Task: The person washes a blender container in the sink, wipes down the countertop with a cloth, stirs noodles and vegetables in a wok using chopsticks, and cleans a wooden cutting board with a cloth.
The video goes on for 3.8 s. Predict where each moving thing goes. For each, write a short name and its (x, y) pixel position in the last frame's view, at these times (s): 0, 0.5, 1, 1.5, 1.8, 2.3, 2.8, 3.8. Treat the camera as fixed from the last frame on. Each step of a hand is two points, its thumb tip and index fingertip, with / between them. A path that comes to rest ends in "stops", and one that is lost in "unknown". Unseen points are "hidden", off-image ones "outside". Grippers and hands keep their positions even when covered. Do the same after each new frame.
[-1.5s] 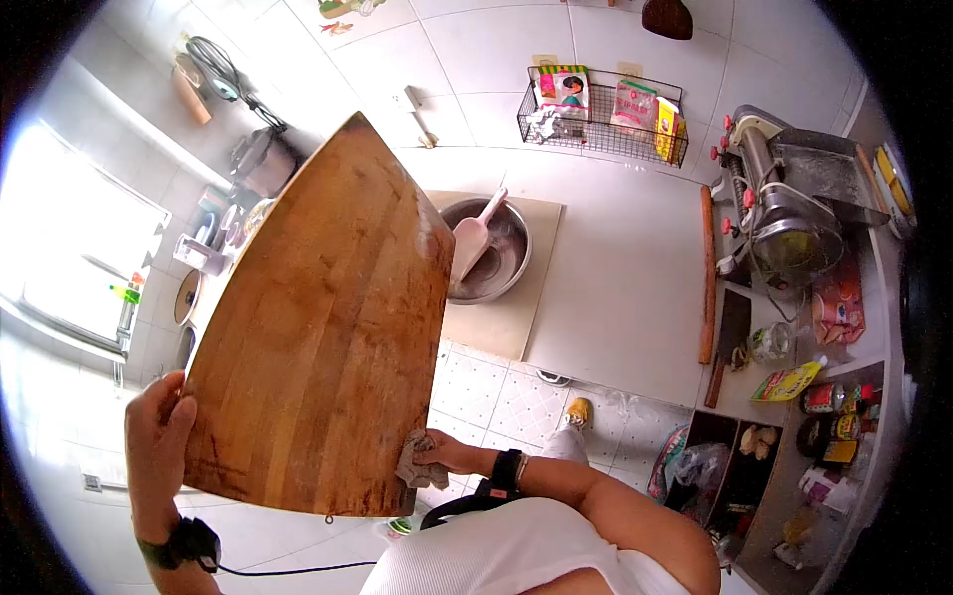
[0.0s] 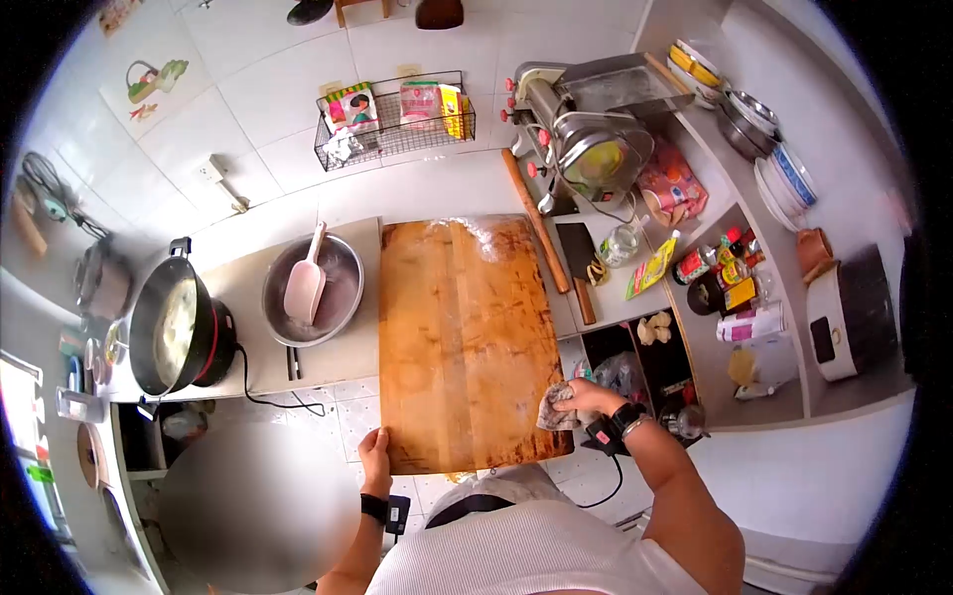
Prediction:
wooden cutting board: (466, 345) (472, 321) (469, 312) (466, 312) (474, 313) (471, 315) stops
grey cleaning cloth: (555, 408) (483, 196) (473, 154) (419, 156) (464, 150) (431, 180) (464, 157) (390, 177)
left hand: (385, 425)/(393, 425) (408, 418)/(416, 419) stops
right hand: (559, 396)/(565, 383) (494, 166)/(497, 171) (463, 153)/(470, 148) (406, 167)/(404, 159) (446, 156)/(445, 149) (425, 170)/(426, 166) (452, 163)/(455, 153) (379, 187)/(379, 177)

